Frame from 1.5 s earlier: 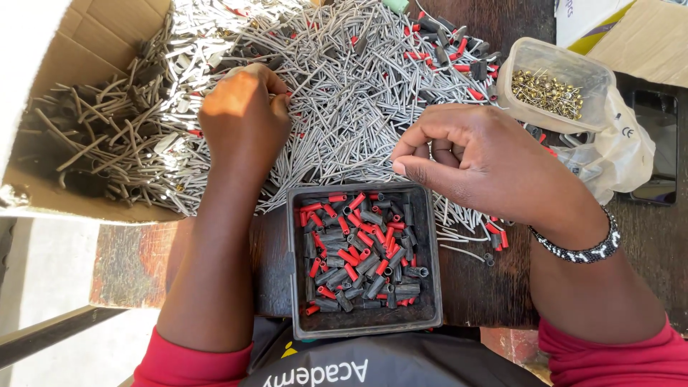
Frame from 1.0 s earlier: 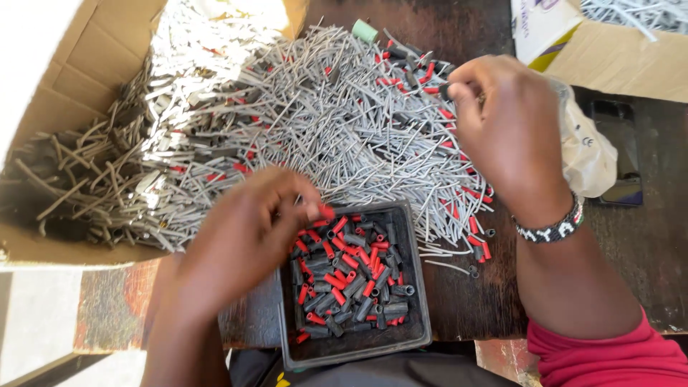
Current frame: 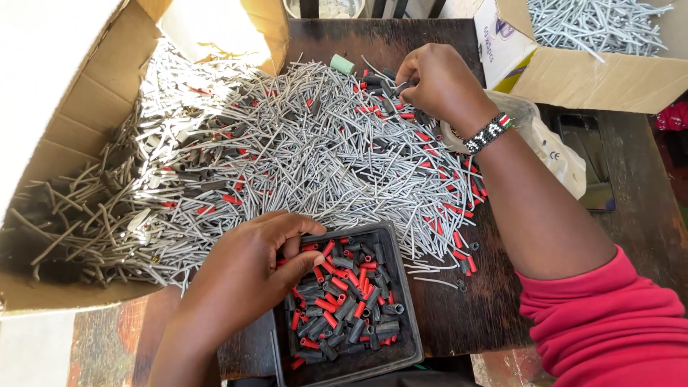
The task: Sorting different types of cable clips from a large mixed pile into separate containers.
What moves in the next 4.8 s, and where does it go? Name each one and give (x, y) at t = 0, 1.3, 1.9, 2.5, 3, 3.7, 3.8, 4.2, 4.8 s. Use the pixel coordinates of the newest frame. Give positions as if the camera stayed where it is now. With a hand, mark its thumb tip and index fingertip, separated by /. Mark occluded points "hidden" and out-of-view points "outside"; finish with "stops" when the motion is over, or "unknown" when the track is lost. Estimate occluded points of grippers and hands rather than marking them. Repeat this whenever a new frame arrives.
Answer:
black plastic sleeve: (412, 82) (381, 142) (346, 136) (277, 189) hidden hidden hidden hidden hidden
black plastic sleeve: hidden hidden hidden hidden hidden (397, 52) (417, 35) (396, 85) (362, 164)
left hand: (318, 255)/(324, 236) (371, 151)/(370, 142) (340, 147)/(347, 149) (269, 201)/(273, 185) (361, 293)/(365, 265) (319, 263)/(324, 233) (309, 254)/(316, 224) (309, 257)/(313, 227) (275, 239)/(276, 212)
right hand: (400, 100)/(399, 87) (377, 155)/(369, 132) (409, 85)/(403, 82) (400, 102)/(384, 92) (385, 82)/(375, 62) (397, 62)/(395, 49) (418, 31)/(415, 27) (378, 77)/(386, 69) (354, 174)/(347, 167)

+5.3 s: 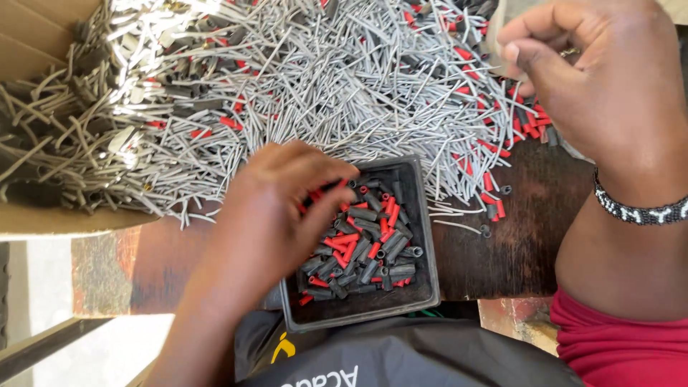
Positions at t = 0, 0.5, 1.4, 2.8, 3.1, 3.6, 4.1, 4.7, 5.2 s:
small bunch of grey wire pieces: hidden hidden hidden (406, 76) (412, 70) (457, 65) outside hidden hidden
left hand: (349, 192)/(354, 174) (373, 206)/(371, 192) (337, 116)/(341, 78) (349, 106)/(347, 93) (346, 103)/(346, 96) (346, 111)/(343, 99) (351, 110)/(351, 104) (350, 108)/(351, 108) (352, 107)/(353, 109)
right hand: (512, 48)/(496, 47) (463, 101)/(459, 95) (415, 119)/(420, 76) (411, 89)/(400, 70) (417, 82)/(404, 74) (466, 44)/(464, 33) outside outside outside

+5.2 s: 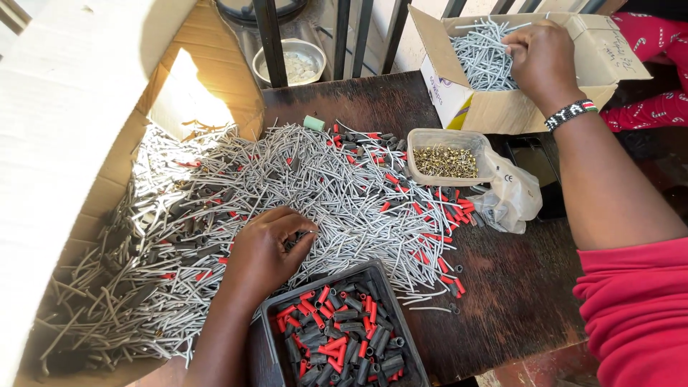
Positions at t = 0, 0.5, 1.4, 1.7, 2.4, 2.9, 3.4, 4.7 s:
bunch of grey wire pieces: hidden hidden hidden hidden hidden hidden (337, 226) (351, 201)
left hand: (315, 233)/(317, 234) (316, 235)/(318, 233) (314, 235)/(315, 234) (316, 234)/(317, 232) (292, 214)/(293, 214) (295, 219)/(298, 213) stops
right hand: (514, 48)/(504, 43) (581, 66)/(560, 63) (622, 47)/(632, 49) (597, 44)/(590, 47) (340, 247)/(332, 221) (331, 245)/(334, 210) (333, 243)/(333, 220) (353, 210)/(357, 196)

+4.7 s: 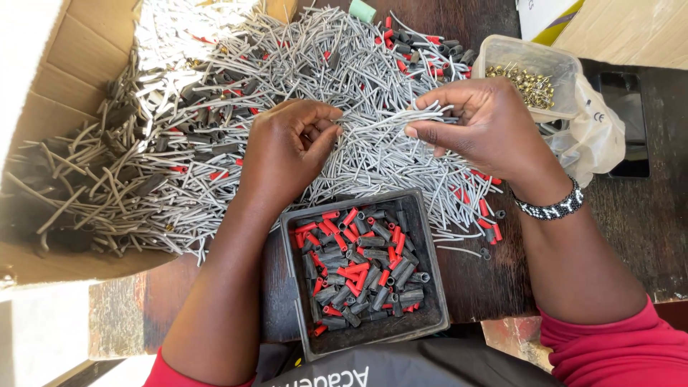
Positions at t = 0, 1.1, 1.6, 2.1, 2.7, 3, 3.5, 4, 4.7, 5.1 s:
few grey wire pieces: hidden hidden hidden hidden (459, 99) (407, 129) (453, 102) (447, 110) (439, 122) (436, 121)
left hand: (337, 129)/(340, 119) (335, 132)/(339, 118) (344, 140)/(346, 118) (365, 144)/(361, 125) (347, 144)/(352, 147) (342, 152)/(349, 152) (341, 151)/(348, 155) (339, 126)/(337, 135) (346, 118)/(344, 125) (390, 129)/(389, 139)
right hand: (408, 130)/(415, 113) outside (430, 118)/(421, 101) (410, 131)/(413, 124) (440, 128)/(442, 108) (398, 136)/(397, 126) (441, 108)/(438, 105) (408, 167)/(424, 161) (419, 126)/(421, 132) (424, 124)/(427, 121)

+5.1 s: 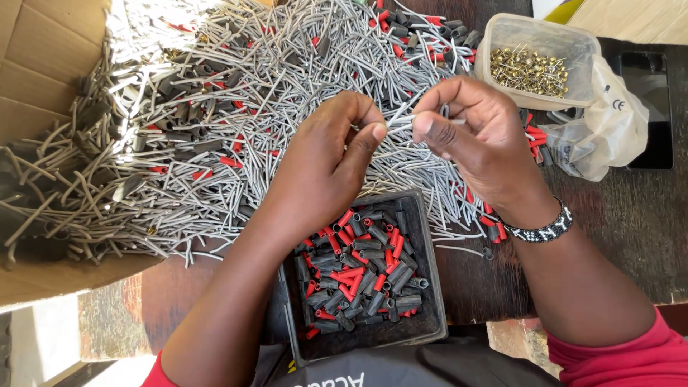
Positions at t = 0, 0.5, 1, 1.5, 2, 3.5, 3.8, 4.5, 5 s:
few grey wire pieces: (430, 116) (412, 104) (479, 93) (473, 100) (462, 109) (397, 155) (531, 65) hidden hidden
left hand: (377, 128)/(377, 138) (394, 139)/(389, 149) (333, 139)/(327, 121) (330, 120)/(309, 132) (337, 166)/(317, 143) (390, 131)/(380, 134) (349, 120)/(340, 112) (322, 131)/(315, 105) (211, 88)/(212, 93)
right hand: (416, 120)/(420, 116) (405, 123)/(405, 124) (492, 58)/(472, 88) (489, 56)/(465, 111) (465, 69)/(470, 119) (390, 149)/(384, 168) (529, 47)/(502, 69) outside (411, 81)/(405, 75)

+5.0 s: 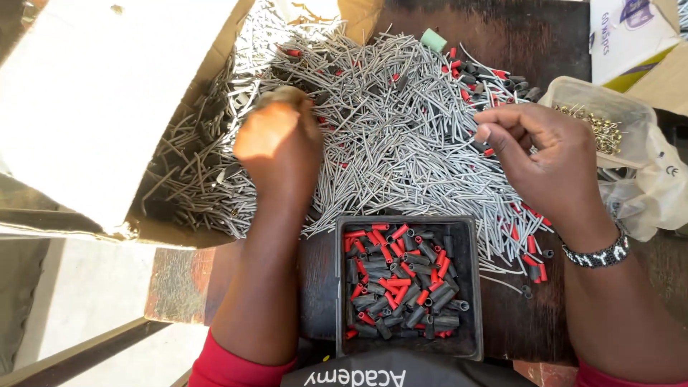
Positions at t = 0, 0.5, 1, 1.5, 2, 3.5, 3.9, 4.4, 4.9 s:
left hand: (306, 105)/(305, 109) (297, 106)/(295, 106) (303, 100)/(302, 107) (420, 147)/(418, 137) (254, 141)/(258, 138) (292, 111)/(287, 86) (296, 87)/(300, 74) (327, 101)/(328, 74) (305, 123)/(317, 129)
right hand: (484, 125)/(478, 119) (477, 135)/(471, 131) (481, 139)/(475, 133) (457, 161)/(434, 162) (451, 167)/(438, 166) (468, 157)/(448, 161) (460, 160)/(441, 164) stops

